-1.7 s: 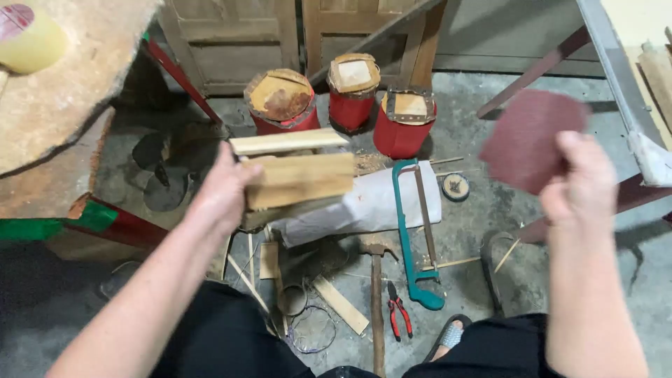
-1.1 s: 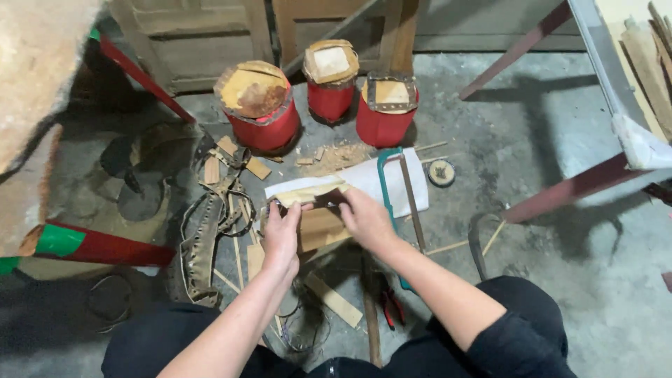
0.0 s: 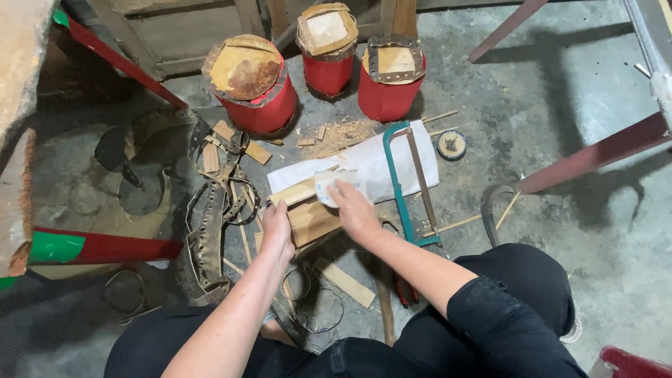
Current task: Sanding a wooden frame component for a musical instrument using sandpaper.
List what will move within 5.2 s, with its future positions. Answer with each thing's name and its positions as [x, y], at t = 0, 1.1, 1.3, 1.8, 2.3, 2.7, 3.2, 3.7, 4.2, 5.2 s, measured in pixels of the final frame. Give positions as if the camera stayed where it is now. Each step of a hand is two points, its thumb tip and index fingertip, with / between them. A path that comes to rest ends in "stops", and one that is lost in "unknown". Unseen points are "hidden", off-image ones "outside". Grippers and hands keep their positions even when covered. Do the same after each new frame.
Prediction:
slatted wooden drum frame: [311, 209] [317, 210] [322, 204] [317, 189] [316, 193] [317, 194] [312, 201] [315, 202] [314, 209] [319, 213]
maroon sandpaper sheet with white backing: [336, 186] [347, 184] [317, 207] [360, 158] [321, 191] [310, 202] [337, 181] [346, 182] [353, 180] [318, 206]
left hand: [283, 201]/[278, 205] [292, 206]/[294, 207] [297, 200]/[301, 199] [309, 198]/[298, 191] [304, 215]/[300, 207] [309, 214]/[303, 197] [317, 222]/[311, 210] [311, 209]/[293, 200] [314, 216]/[302, 209] [322, 232]/[318, 211]
right hand: [344, 207]/[328, 190] [358, 204]/[346, 187] [332, 223]/[307, 206] [367, 166]/[359, 156] [328, 212]/[308, 195] [321, 221]/[294, 205] [339, 195]/[325, 185] [354, 202]/[344, 186] [360, 192]/[356, 184] [326, 220]/[305, 213]

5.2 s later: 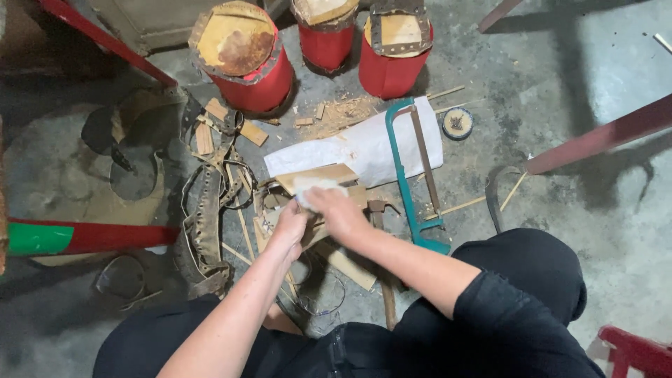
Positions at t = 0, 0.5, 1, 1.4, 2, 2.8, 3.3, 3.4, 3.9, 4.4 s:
maroon sandpaper sheet with white backing: [316, 192] [344, 163] [326, 182] [330, 176] [346, 175] [340, 176] [316, 179] [337, 169] [334, 169] [336, 176]
left hand: [321, 220]/[316, 197] [317, 192]/[319, 191] [315, 199]/[314, 195] [317, 202]/[314, 198] [317, 208]/[307, 204] [315, 203]/[318, 205] [314, 202]/[319, 204] [315, 199]/[320, 197] [328, 207]/[324, 207] [311, 205]/[300, 180]
right hand: [325, 206]/[303, 199] [352, 180]/[340, 169] [342, 199]/[313, 178] [343, 192]/[319, 172] [344, 185]/[348, 178] [348, 192]/[329, 175] [329, 197]/[308, 179] [340, 183]/[328, 166] [340, 186]/[329, 168] [336, 192]/[327, 174]

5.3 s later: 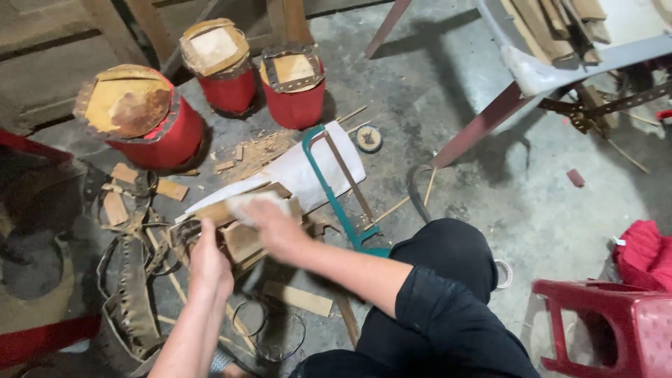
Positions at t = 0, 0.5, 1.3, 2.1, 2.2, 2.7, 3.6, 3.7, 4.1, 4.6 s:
maroon sandpaper sheet with white backing: [255, 207] [249, 216] [247, 212] [242, 226] [263, 205] [260, 205] [277, 191] [276, 192] [271, 204] [279, 183]
left hand: [209, 206]/[216, 216] [221, 221]/[220, 221] [220, 227]/[227, 221] [236, 232]/[240, 229] [232, 234]/[235, 233] [252, 230]/[256, 227] [265, 228]/[238, 227] [257, 223]/[229, 214] [250, 221]/[244, 222] [231, 213]/[233, 208]
right hand: [264, 220]/[242, 198] [265, 235]/[228, 217] [258, 222]/[242, 208] [269, 227]/[240, 215] [288, 210]/[266, 204] [286, 216]/[257, 204] [296, 209]/[278, 190] [295, 210]/[277, 191] [291, 224]/[274, 206] [297, 200]/[285, 185]

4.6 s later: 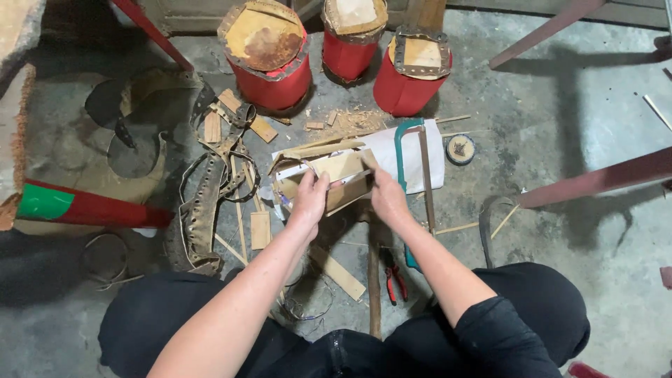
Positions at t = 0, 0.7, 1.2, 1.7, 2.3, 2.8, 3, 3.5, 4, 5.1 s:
maroon sandpaper sheet with white backing: [368, 163] [354, 171] [379, 167] [332, 183] [369, 167] [355, 170] [347, 173] [359, 172] [349, 166] [368, 166]
left hand: [324, 174]/[323, 170] [325, 177]/[321, 171] [331, 188]/[327, 182] [328, 200]/[329, 184] [338, 201]/[331, 187] [324, 178]/[340, 189] [332, 179]/[343, 187] [348, 202]/[346, 192] [341, 208]/[340, 195] [349, 221]/[351, 206]
right hand: [379, 185]/[373, 166] [365, 194]/[349, 173] [383, 181]/[380, 169] [346, 202]/[325, 182] [375, 191]/[366, 168] [363, 190]/[348, 170] [362, 193]/[344, 172] [368, 188]/[357, 168] [353, 184]/[339, 157] [358, 180]/[363, 153]

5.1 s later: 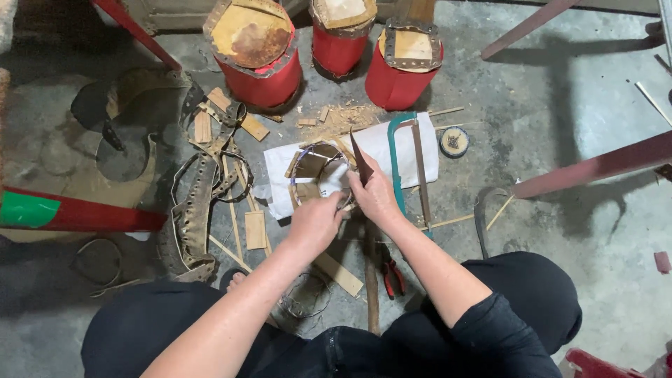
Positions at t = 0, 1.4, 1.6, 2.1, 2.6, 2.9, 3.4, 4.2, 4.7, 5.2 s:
slatted wooden drum frame: [321, 178] [314, 188] [315, 186] [311, 189] [316, 178] [315, 180] [315, 180] [316, 184] [311, 177] [310, 178]
maroon sandpaper sheet with white backing: [360, 160] [340, 170] [323, 182] [348, 168] [360, 163] [340, 165] [357, 167] [325, 176] [339, 170] [334, 171]
left hand: [343, 216]/[345, 201] [307, 178]/[307, 178] [305, 176]/[305, 177] [305, 181]/[306, 181] [325, 191]/[324, 193] [322, 190]/[321, 192] [323, 202]/[320, 207] [327, 206]/[325, 209] [308, 198]/[297, 193] [305, 186]/[289, 158]
right hand: [351, 174]/[355, 147] [354, 196]/[338, 171] [346, 205]/[317, 178] [355, 187]/[341, 167] [361, 187]/[352, 158] [352, 185]/[334, 160] [363, 181]/[354, 160] [338, 193]/[318, 168] [349, 190]/[336, 167] [346, 193]/[334, 171]

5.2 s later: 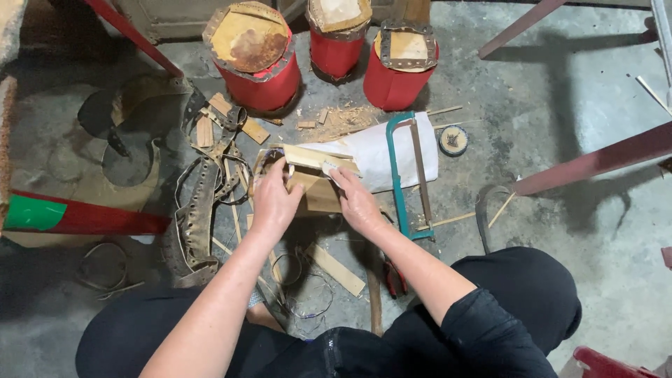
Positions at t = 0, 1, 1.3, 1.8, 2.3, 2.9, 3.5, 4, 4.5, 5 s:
slatted wooden drum frame: [308, 180] [313, 189] [311, 188] [310, 187] [308, 186] [304, 189] [309, 193] [315, 175] stops
maroon sandpaper sheet with white backing: [332, 172] [323, 183] [344, 174] [328, 187] [341, 174] [311, 191] [346, 175] [322, 174] [314, 180] [322, 177]
left hand: [302, 186]/[286, 160] [307, 182]/[304, 180] [303, 180]/[301, 178] [307, 182]/[300, 180] [300, 185]/[300, 177] [280, 177]/[286, 185] [305, 187]/[309, 190] [307, 185]/[305, 201] [302, 195]/[311, 189] [323, 191]/[327, 198]
right hand: [343, 194]/[331, 172] [331, 194]/[316, 173] [355, 191]/[341, 167] [334, 206]/[314, 179] [342, 202]/[323, 170] [325, 212]/[303, 187] [355, 193]/[340, 168] [341, 191]/[316, 166] [321, 195]/[310, 177] [342, 195]/[318, 173]

